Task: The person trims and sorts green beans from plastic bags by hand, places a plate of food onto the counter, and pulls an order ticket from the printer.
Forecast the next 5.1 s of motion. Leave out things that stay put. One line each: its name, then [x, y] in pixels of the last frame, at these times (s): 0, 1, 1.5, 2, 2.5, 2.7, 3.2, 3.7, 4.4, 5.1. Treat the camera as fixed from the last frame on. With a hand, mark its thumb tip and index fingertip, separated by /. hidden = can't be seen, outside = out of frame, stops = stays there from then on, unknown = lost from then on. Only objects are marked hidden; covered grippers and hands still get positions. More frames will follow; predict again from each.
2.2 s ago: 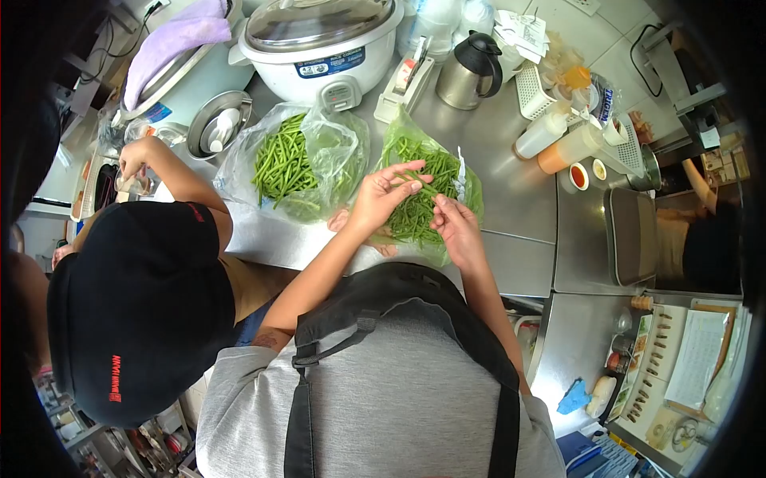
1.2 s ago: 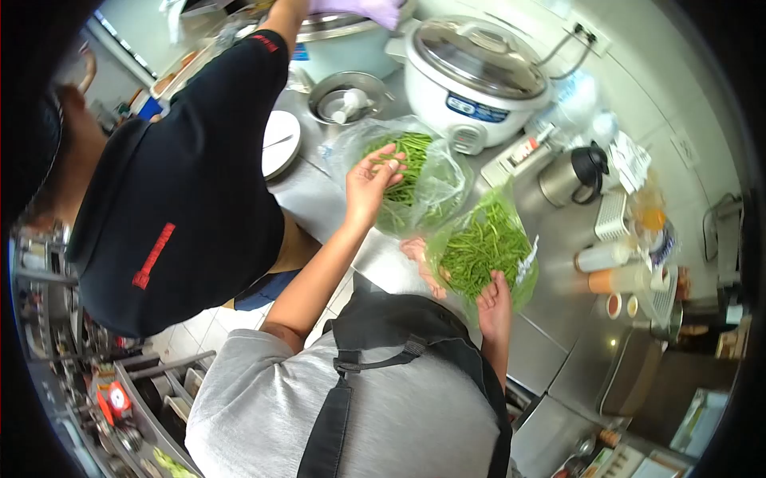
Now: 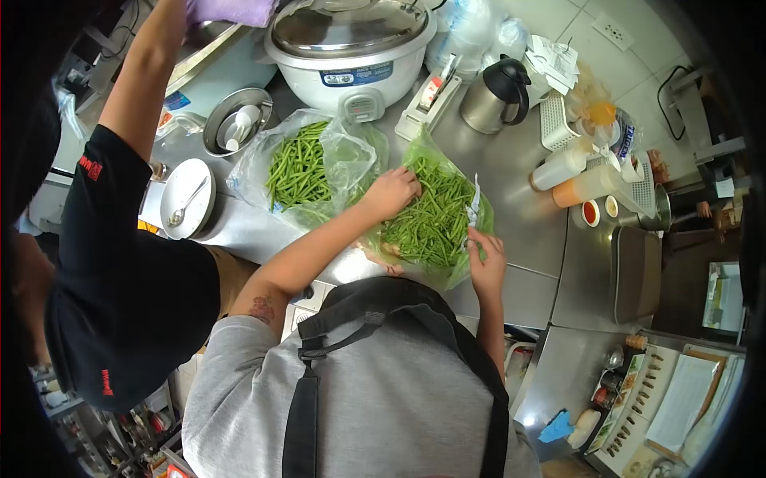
green bean: hidden [428, 220] [424, 234] [419, 247] [408, 251] [404, 257] [342, 188] hidden hidden hidden
green bean: hidden hidden hidden hidden hidden hidden hidden hidden [429, 210] [439, 236]
left hand: [410, 196]/[415, 191] [418, 219]/[425, 212] [421, 234]/[421, 231] [417, 242]/[411, 232] [411, 246]/[410, 233] [407, 253]/[411, 239] [355, 198]/[346, 175] [360, 189]/[356, 157] [425, 221]/[425, 207] [436, 246]/[433, 236]
right hand: [472, 243]/[472, 230] [435, 232]/[429, 236] [435, 235]/[430, 241] [429, 253]/[419, 262] [419, 271]/[418, 274] [409, 275]/[411, 282] [431, 228]/[426, 234] [413, 214]/[410, 196] [431, 213]/[439, 212] [452, 215]/[450, 230]

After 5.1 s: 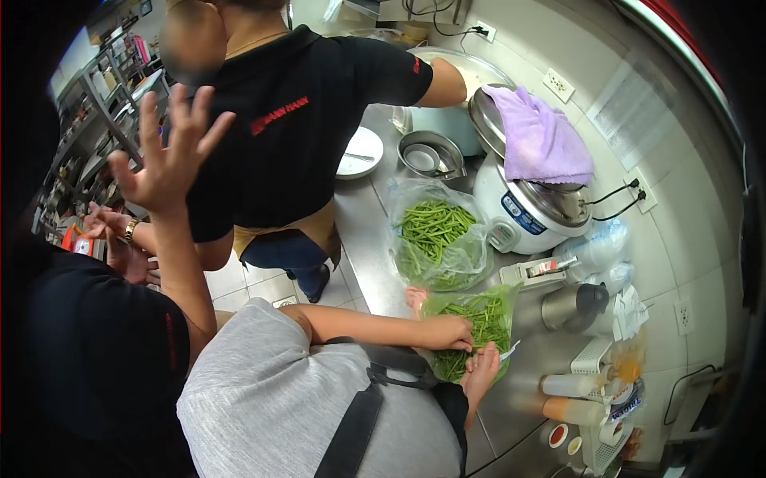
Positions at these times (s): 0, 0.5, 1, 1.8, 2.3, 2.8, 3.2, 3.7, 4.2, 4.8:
green bean: [474, 349] [476, 345] [459, 334] [455, 332] [476, 257] hidden hidden hidden hidden hidden
left hand: [467, 352]/[469, 346] [471, 349]/[474, 342] [474, 330]/[477, 322] [467, 321]/[475, 321] [480, 262]/[482, 255] [486, 264]/[495, 259] [487, 302]/[494, 302] [493, 309]/[492, 308] [480, 308]/[483, 304] [457, 288]/[471, 290]
right hand: [493, 344]/[483, 352] [491, 340]/[480, 346] [464, 340]/[453, 340] [455, 341]/[450, 342] [456, 361]/[450, 358] [464, 361]/[465, 353] [472, 358]/[469, 351] [462, 334]/[460, 328] [462, 336]/[461, 329] [478, 321]/[488, 314]

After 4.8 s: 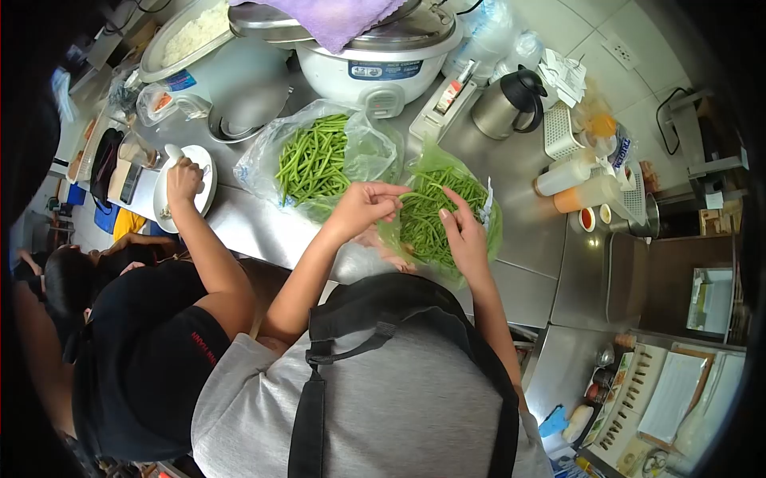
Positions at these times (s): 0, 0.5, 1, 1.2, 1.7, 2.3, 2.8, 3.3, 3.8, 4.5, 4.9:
green bean: [405, 195] [419, 222] [420, 220] [417, 224] [388, 207] hidden hidden hidden hidden hidden hidden
left hand: [394, 204]/[407, 190] [406, 223]/[411, 215] [422, 213]/[419, 201] [420, 218]/[414, 199] [394, 211]/[390, 194] [346, 225]/[345, 213] [362, 222]/[367, 216] [298, 215]/[309, 193] [305, 228]/[312, 196] [420, 197]/[422, 189] [437, 194]/[433, 189]
right hand: [444, 213]/[445, 195] [428, 224]/[426, 232] [429, 233]/[413, 238] [425, 239]/[414, 246] [432, 251]/[422, 257] [449, 259]/[445, 260] [427, 246]/[436, 257] [433, 250]/[438, 248] [423, 184]/[427, 171] [439, 196]/[443, 195] [468, 234]/[475, 228]

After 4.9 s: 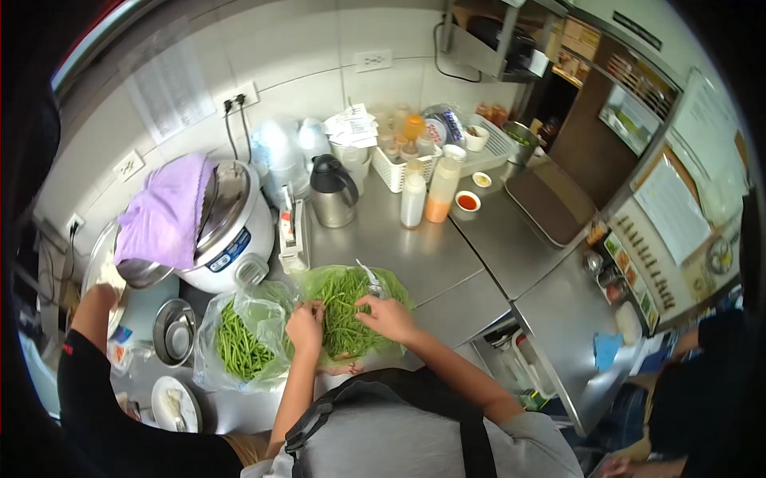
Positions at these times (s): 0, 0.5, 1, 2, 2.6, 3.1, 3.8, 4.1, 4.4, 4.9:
green bean: hidden [347, 321] [344, 326] [328, 329] [288, 331] hidden hidden hidden hidden hidden
green bean: hidden hidden hidden hidden hidden hidden [350, 291] [367, 297] [377, 305] [374, 291]
left hand: [323, 307]/[319, 305] [338, 329]/[339, 321] [332, 329]/[335, 321] [321, 321]/[323, 319] [295, 322]/[294, 322] [265, 311]/[250, 298] [346, 298]/[344, 292] [364, 306]/[370, 298] [373, 314]/[384, 302] [363, 301]/[362, 288]
right hand: [359, 316]/[362, 307] [350, 314]/[355, 328] [350, 332]/[352, 341] [336, 336]/[335, 346] [330, 297]/[330, 306] [324, 281]/[319, 287] [359, 294]/[357, 306] [370, 303]/[370, 309] [380, 314]/[385, 317] [387, 291]/[376, 299]

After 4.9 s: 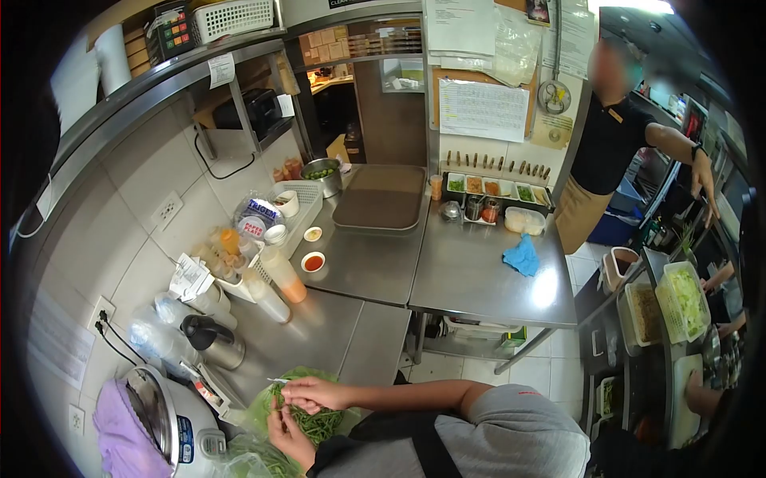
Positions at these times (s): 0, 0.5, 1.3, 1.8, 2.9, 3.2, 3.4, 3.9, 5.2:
green bean: [281, 398] [291, 419] [299, 443] outside hidden hidden hidden hidden hidden
green bean: hidden hidden hidden hidden [269, 413] [285, 415] [292, 417] [290, 419] [287, 437]
left hand: [283, 409]/[274, 401] [276, 412]/[267, 403] [309, 453]/[305, 462] outside [272, 422]/[266, 420] [284, 422]/[278, 420] [286, 423]/[281, 419] [290, 425]/[288, 420] [289, 445]/[274, 442]
right hand: [287, 392]/[287, 402] [307, 427]/[309, 430] [293, 433]/[299, 436] [309, 431]/[315, 434] [286, 407]/[275, 402] [291, 411]/[288, 406] [297, 413]/[297, 409] [293, 414]/[293, 416] [283, 426]/[285, 433]

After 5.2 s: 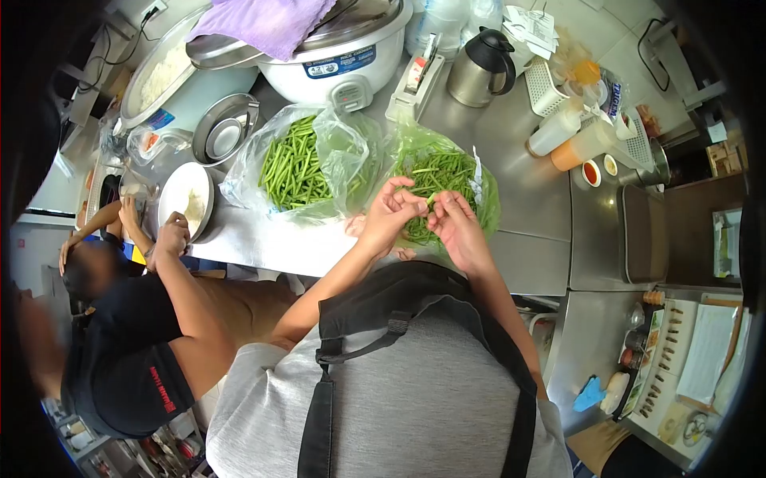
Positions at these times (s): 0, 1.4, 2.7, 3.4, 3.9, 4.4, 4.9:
green bean: hidden hidden [452, 198] [457, 202] [447, 202] [430, 189] [389, 169]
left hand: [417, 205]/[410, 182] [400, 152]/[400, 144] [439, 203]/[442, 190] [450, 208]/[447, 201] [443, 200]/[443, 197] [434, 190]/[436, 193] [389, 166]/[394, 173]
right hand: [449, 196]/[437, 199] [460, 205]/[461, 203] [461, 205]/[469, 206] [478, 190]/[467, 195] [456, 207]/[461, 194] [432, 212]/[437, 211] [415, 198]/[412, 192]

